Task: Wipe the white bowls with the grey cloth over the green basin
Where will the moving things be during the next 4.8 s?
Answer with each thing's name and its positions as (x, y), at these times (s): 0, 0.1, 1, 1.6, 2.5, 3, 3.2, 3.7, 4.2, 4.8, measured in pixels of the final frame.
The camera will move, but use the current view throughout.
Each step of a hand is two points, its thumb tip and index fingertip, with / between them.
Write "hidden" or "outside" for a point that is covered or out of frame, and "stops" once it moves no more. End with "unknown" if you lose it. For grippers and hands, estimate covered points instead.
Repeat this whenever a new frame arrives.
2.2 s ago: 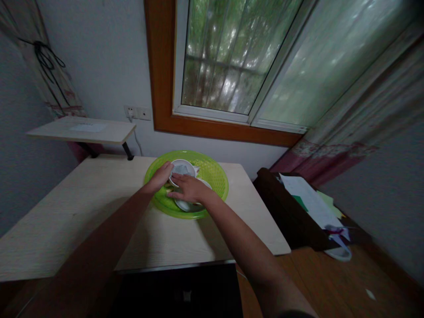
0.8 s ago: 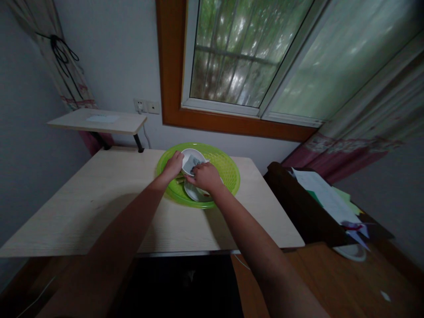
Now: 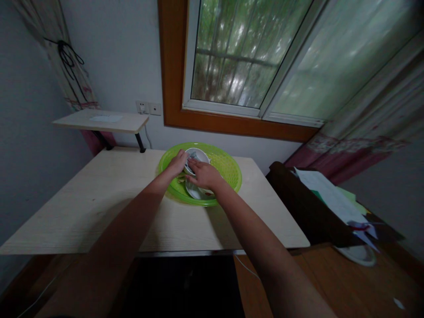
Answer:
left hand: (186, 155)/(187, 157) (185, 154)/(186, 157) (185, 153)/(187, 155) (183, 151)/(183, 151) (184, 150)/(183, 150) (188, 153)/(187, 154) (187, 153)/(185, 153) (182, 151)/(180, 150) (184, 152)/(185, 150) (183, 152)/(184, 150)
right hand: (187, 177)/(188, 162) (187, 175)/(190, 162) (186, 180)/(183, 163) (190, 175)/(192, 171) (190, 176)/(193, 171) (188, 181)/(187, 162) (191, 179)/(192, 163) (188, 179)/(187, 168) (190, 169)/(193, 169) (186, 177)/(189, 174)

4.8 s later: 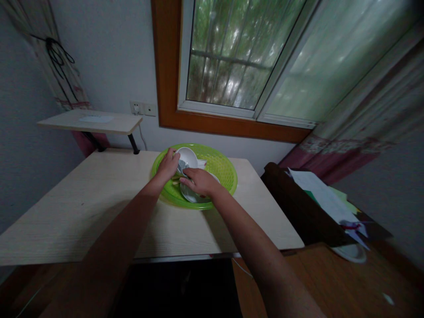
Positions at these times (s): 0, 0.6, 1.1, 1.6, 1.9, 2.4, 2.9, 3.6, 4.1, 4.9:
grey cloth: (182, 168) (186, 163) (184, 165) (183, 165) (186, 164) (182, 167) (191, 160) (182, 164) (188, 162) (185, 169)
left hand: (177, 154)/(178, 152) (178, 154)/(179, 152) (177, 153)/(178, 155) (179, 154)/(181, 154) (178, 152)/(180, 154) (178, 153)/(180, 156) (184, 155)/(185, 157) (175, 150)/(176, 151) (180, 153)/(180, 156) (178, 152)/(178, 151)
right hand: (180, 180)/(183, 177) (185, 171)/(189, 174) (182, 175)/(188, 177) (178, 184)/(182, 175) (184, 172)/(193, 176) (179, 182)/(182, 174) (180, 179)/(184, 162) (184, 174)/(182, 167) (190, 167)/(189, 168) (181, 181)/(188, 179)

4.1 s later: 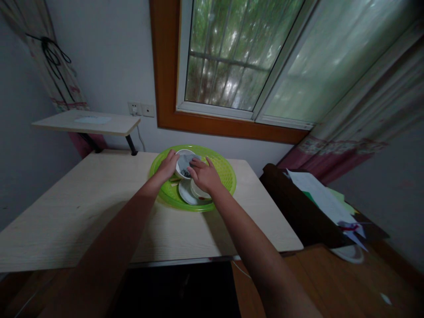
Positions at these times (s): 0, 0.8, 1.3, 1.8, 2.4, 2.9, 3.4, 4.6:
grey cloth: (187, 163) (184, 171) (184, 169) (183, 168) (179, 172) (180, 168) (179, 171) (188, 167)
right hand: (188, 169)/(188, 170) (179, 183)/(187, 181) (191, 177)/(188, 177) (191, 173)/(189, 174) (174, 189)/(176, 176) (179, 178)/(182, 173) (181, 177)/(180, 171) (191, 174)/(188, 173)

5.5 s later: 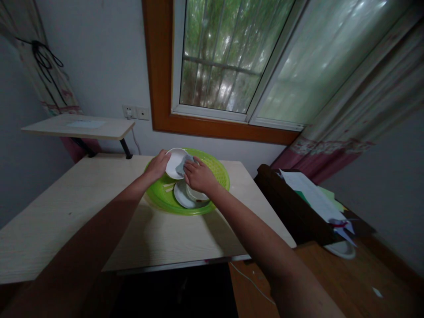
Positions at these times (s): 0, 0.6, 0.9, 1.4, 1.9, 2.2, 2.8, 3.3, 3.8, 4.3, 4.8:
grey cloth: (184, 165) (171, 177) (179, 170) (177, 172) (172, 178) (176, 169) (173, 168) (172, 173) (177, 165) (173, 171) (176, 166)
right hand: (184, 177)/(184, 172) (169, 186)/(168, 177) (181, 183)/(178, 174) (177, 189)/(173, 176) (170, 189)/(169, 175) (175, 179)/(176, 175) (172, 182)/(175, 176) (170, 186)/(169, 173) (173, 180)/(180, 168) (170, 190)/(171, 176) (170, 188)/(172, 169)

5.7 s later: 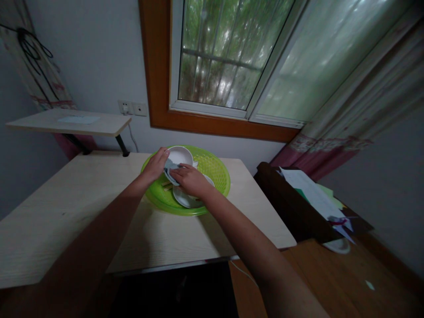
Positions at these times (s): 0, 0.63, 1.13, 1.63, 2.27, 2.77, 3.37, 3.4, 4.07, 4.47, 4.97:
grey cloth: (172, 167) (170, 170) (170, 174) (170, 175) (172, 173) (185, 163) (182, 164) (180, 165) (185, 159) (175, 168) (185, 160)
right hand: (174, 184)/(170, 175) (174, 175)/(168, 172) (172, 182)/(170, 173) (174, 178)/(169, 172) (170, 181)/(172, 175) (179, 177)/(179, 176) (177, 180)/(174, 176) (176, 182)/(173, 175) (174, 179)/(178, 169) (172, 190)/(167, 174) (176, 175)/(177, 171)

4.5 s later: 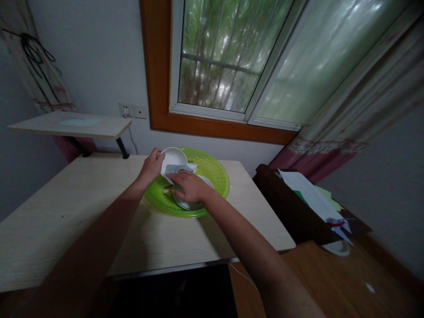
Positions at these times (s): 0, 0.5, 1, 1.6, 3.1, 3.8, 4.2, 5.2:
grey cloth: (175, 170) (184, 163) (179, 168) (184, 163) (181, 169) (172, 175) (176, 172) (175, 173)
left hand: (163, 155)/(165, 154) (164, 155)/(165, 156) (163, 155)/(166, 156) (168, 157)/(169, 158) (169, 157)/(169, 160) (167, 156)/(168, 157) (166, 155)/(167, 157) (171, 158)/(171, 161)
right hand: (171, 192)/(167, 176) (176, 177)/(177, 173) (171, 183)/(174, 175) (175, 178)/(179, 175) (172, 181)/(179, 179) (168, 195)/(167, 177) (173, 189)/(172, 178) (174, 189)/(173, 168)

